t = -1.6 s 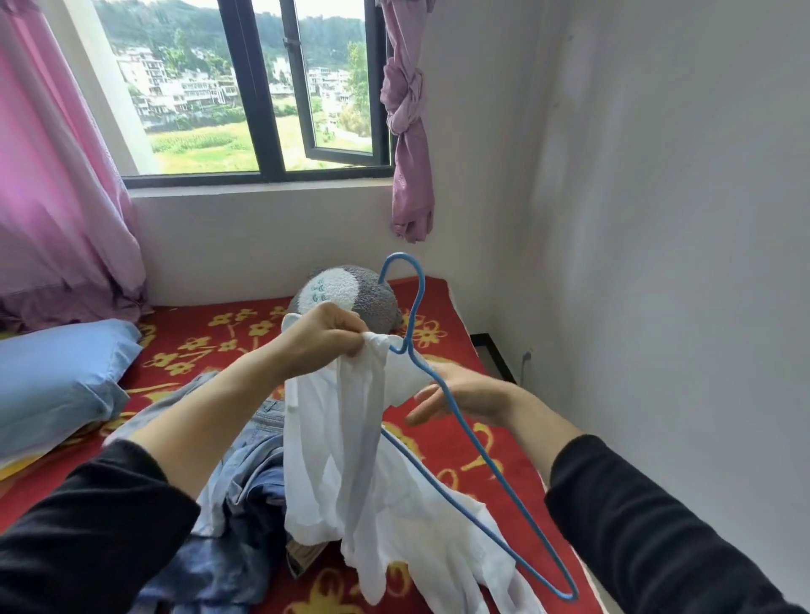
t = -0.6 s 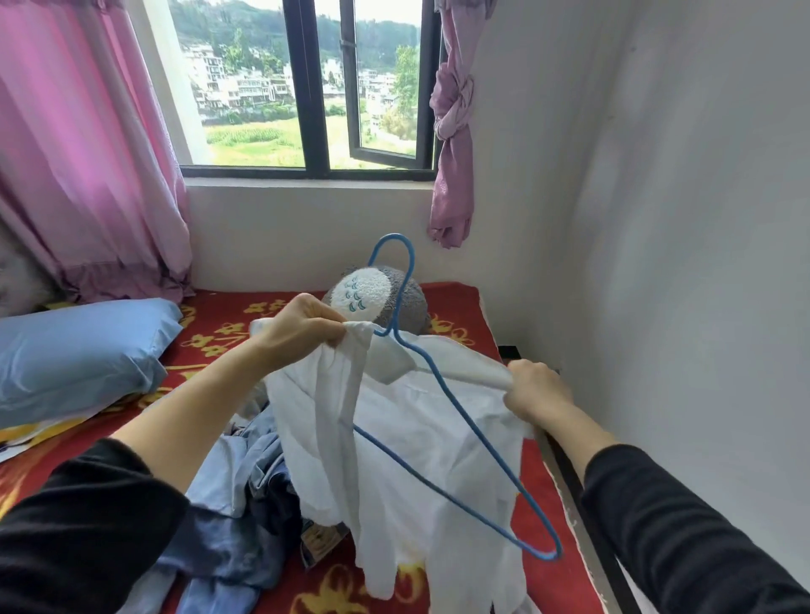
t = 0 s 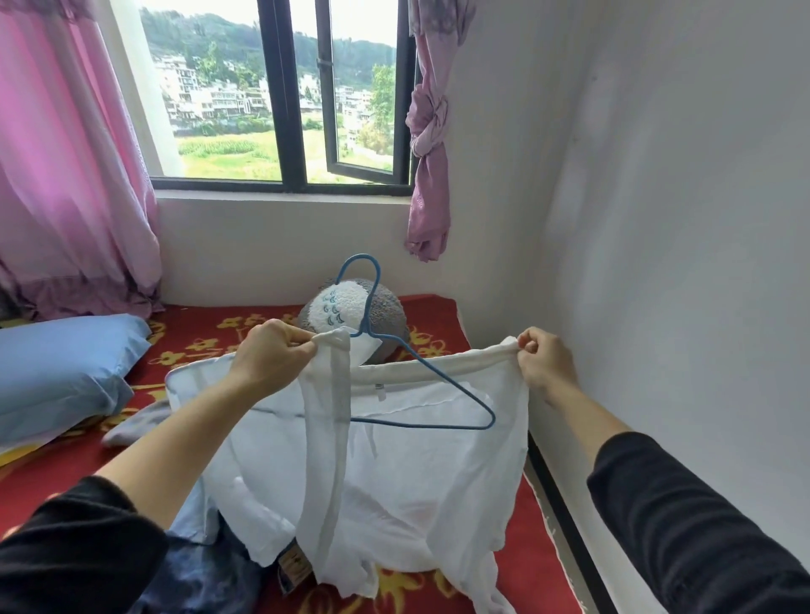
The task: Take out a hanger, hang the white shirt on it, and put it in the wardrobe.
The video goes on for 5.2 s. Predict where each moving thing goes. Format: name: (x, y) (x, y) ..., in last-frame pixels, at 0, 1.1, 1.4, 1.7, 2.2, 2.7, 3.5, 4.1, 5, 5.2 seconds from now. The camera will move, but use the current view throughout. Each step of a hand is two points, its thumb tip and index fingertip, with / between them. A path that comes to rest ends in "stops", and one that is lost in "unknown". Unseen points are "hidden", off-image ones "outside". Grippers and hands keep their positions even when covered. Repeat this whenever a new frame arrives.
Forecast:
white shirt: (380, 462) (368, 403) (323, 400) (217, 464) hidden hidden hidden hidden hidden hidden
blue hanger: (367, 335) (333, 237) (266, 210) (75, 188) hidden hidden hidden hidden hidden hidden
left hand: (309, 343)/(325, 344) (261, 266)/(267, 244) (162, 293)/(171, 237) outside unknown
right hand: (528, 351)/(517, 350) (434, 246)/(440, 273) (371, 225)/(383, 242) (248, 226)/(244, 205) outside unknown

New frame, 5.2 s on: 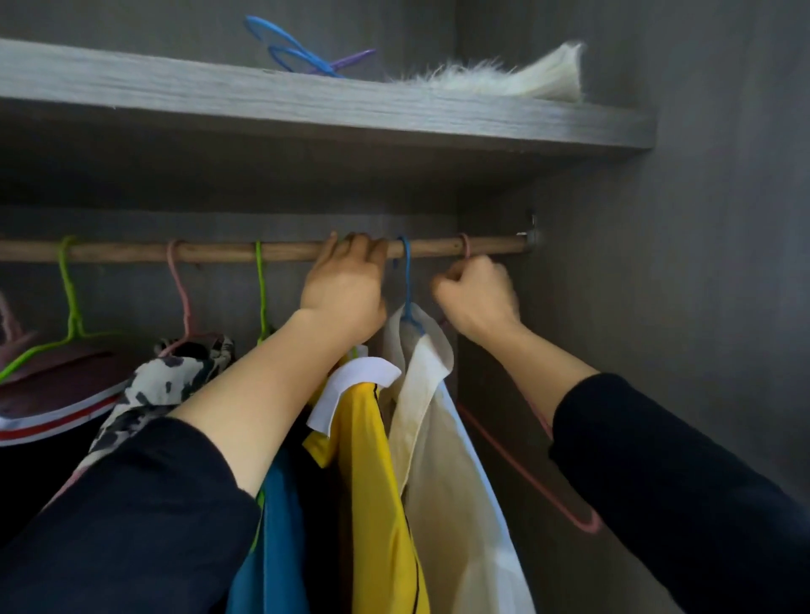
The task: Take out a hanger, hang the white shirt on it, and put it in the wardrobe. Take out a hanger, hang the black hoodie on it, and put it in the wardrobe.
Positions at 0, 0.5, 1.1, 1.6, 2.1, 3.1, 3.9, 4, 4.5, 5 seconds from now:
pink hanger: (506, 392) (496, 370) outside hidden hidden hidden hidden hidden hidden hidden
left hand: (380, 290)/(383, 232) (382, 289)/(380, 231) (478, 367)/(464, 319) unknown
right hand: (439, 284)/(442, 300) (455, 277)/(449, 269) (575, 423)/(558, 430) unknown

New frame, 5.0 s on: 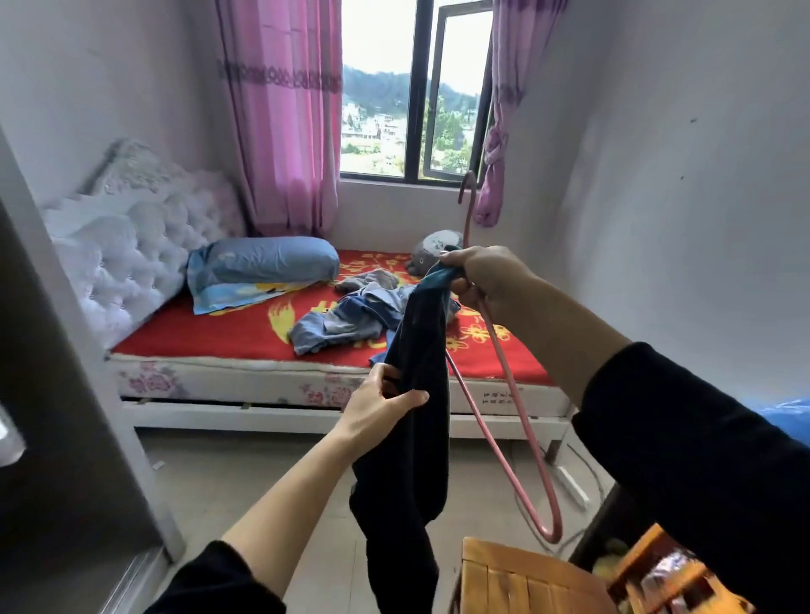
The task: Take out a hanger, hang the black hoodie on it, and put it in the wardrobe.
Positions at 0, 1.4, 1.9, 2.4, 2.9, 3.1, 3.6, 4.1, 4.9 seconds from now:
pink hanger: (487, 354) (544, 371) (469, 292) (383, 354) (379, 374) (345, 346) (276, 325) (125, 275) outside
black and teal hoodie: (408, 449) (408, 459) (379, 489) (373, 480) (363, 458) (355, 460) (314, 466) (230, 407) (79, 304)
left hand: (428, 394)/(411, 381) (408, 324)/(410, 340) (372, 346)/(378, 365) (275, 357)/(288, 354) (201, 395)/(220, 384) (230, 372)/(247, 364) (230, 362)/(222, 380) (101, 312)/(106, 330) outside
right hand: (441, 259)/(445, 262) (533, 325)/(524, 345) (485, 297)/(494, 312) (414, 358)/(422, 391) (390, 363)/(418, 377) (358, 336)/(382, 350) (287, 321)/(301, 332) (162, 274)/(165, 287) outside

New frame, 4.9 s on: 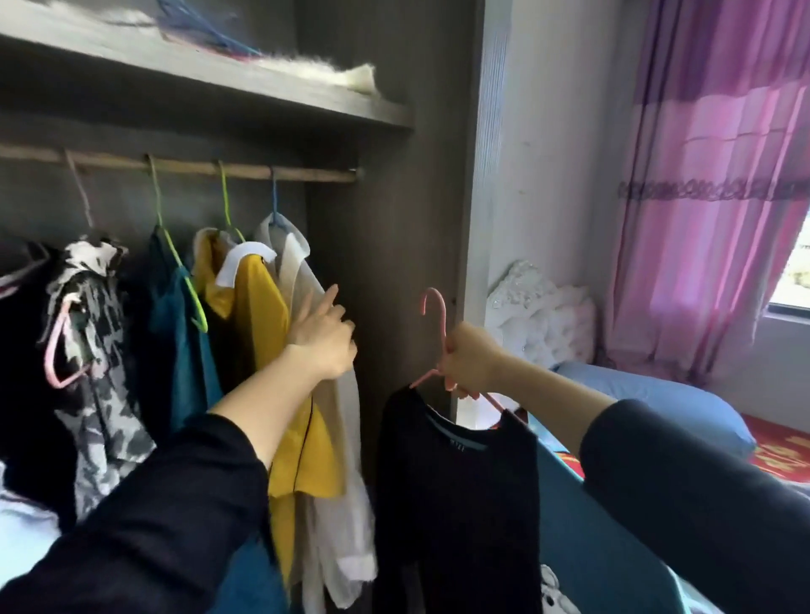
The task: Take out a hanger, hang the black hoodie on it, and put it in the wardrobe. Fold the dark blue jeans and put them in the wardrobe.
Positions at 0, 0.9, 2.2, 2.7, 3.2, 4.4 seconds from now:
pink hanger: (443, 370) (333, 200) (325, 223) hidden hidden hidden
black and teal hoodie: (487, 519) (375, 341) (379, 392) (379, 392) hidden hidden
left hand: (358, 334)/(352, 323) (301, 256)/(311, 255) (363, 267)/(368, 251) (642, 416)/(629, 407) outside outside
right hand: (453, 363)/(449, 378) (329, 204)/(330, 207) (413, 282)/(410, 265) (708, 447)/(702, 420) outside outside

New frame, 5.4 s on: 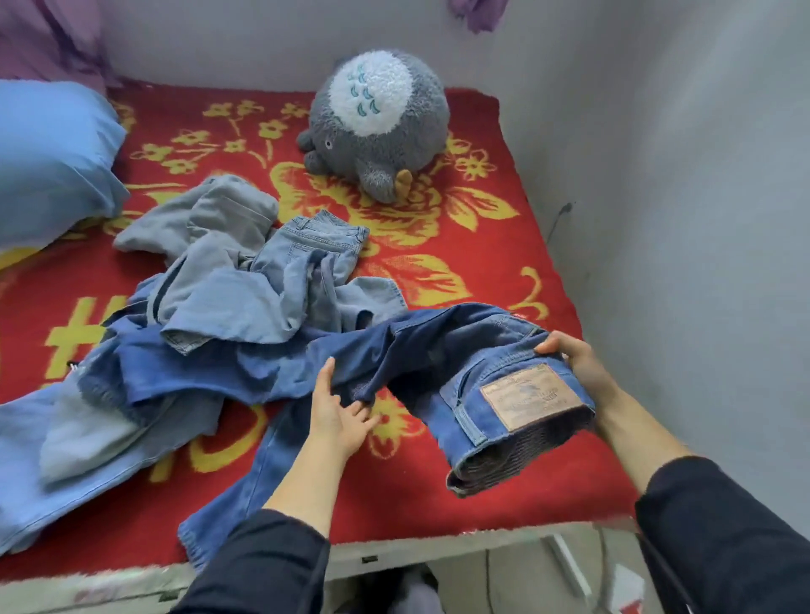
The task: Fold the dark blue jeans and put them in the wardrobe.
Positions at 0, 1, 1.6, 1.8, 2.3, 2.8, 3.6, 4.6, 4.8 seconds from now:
dark blue jeans: (411, 361) (559, 296) (550, 312) (535, 324) (505, 378) (496, 360) (482, 320) (471, 351) (470, 334)
left hand: (343, 362)/(348, 384) (510, 348)/(512, 360) (548, 388)/(550, 384) (521, 379)/(518, 375) (454, 411)/(443, 411) (458, 330)/(455, 332) (447, 300)/(435, 299) (410, 339)/(401, 323) (432, 307)/(425, 298)
right hand: (536, 348)/(504, 340) (593, 369)/(585, 373) (561, 360)/(550, 376) (550, 386)/(551, 389) (568, 413)/(568, 407) (506, 297)/(494, 269) (509, 278)/(508, 267) (501, 311)/(508, 295) (468, 286)/(481, 259)

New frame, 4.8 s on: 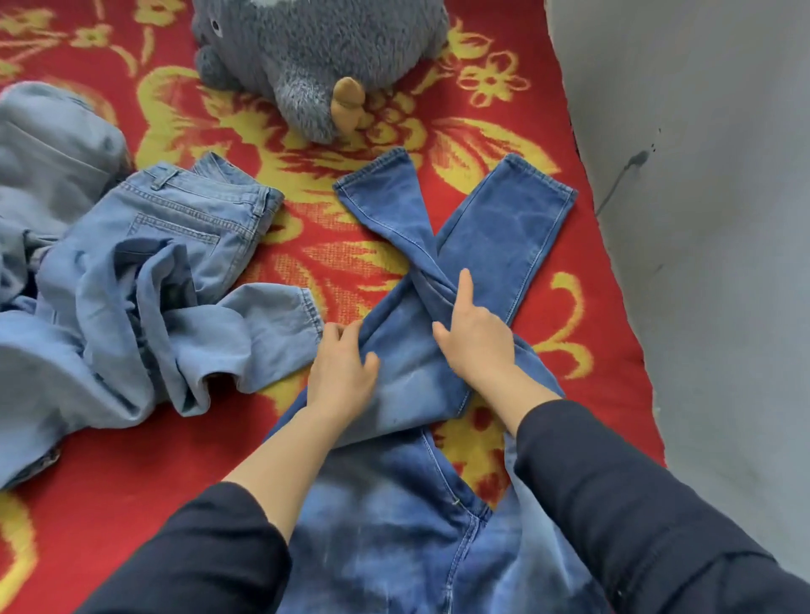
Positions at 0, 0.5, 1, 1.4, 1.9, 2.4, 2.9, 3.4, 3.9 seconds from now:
dark blue jeans: (437, 405) (477, 373) (448, 338) (440, 392) (440, 466) (431, 526) (407, 564) (343, 610) (316, 501)
left hand: (368, 352)/(361, 331) (428, 289)/(411, 265) (384, 189)/(341, 144) (350, 443)/(305, 411) outside outside/(260, 606) outside outside outside
right hand: (439, 316)/(470, 264) (603, 268)/(585, 284) (525, 227)/(533, 195) (537, 393)/(571, 365) outside outside outside (329, 554)/(345, 547) (309, 582)/(297, 557)

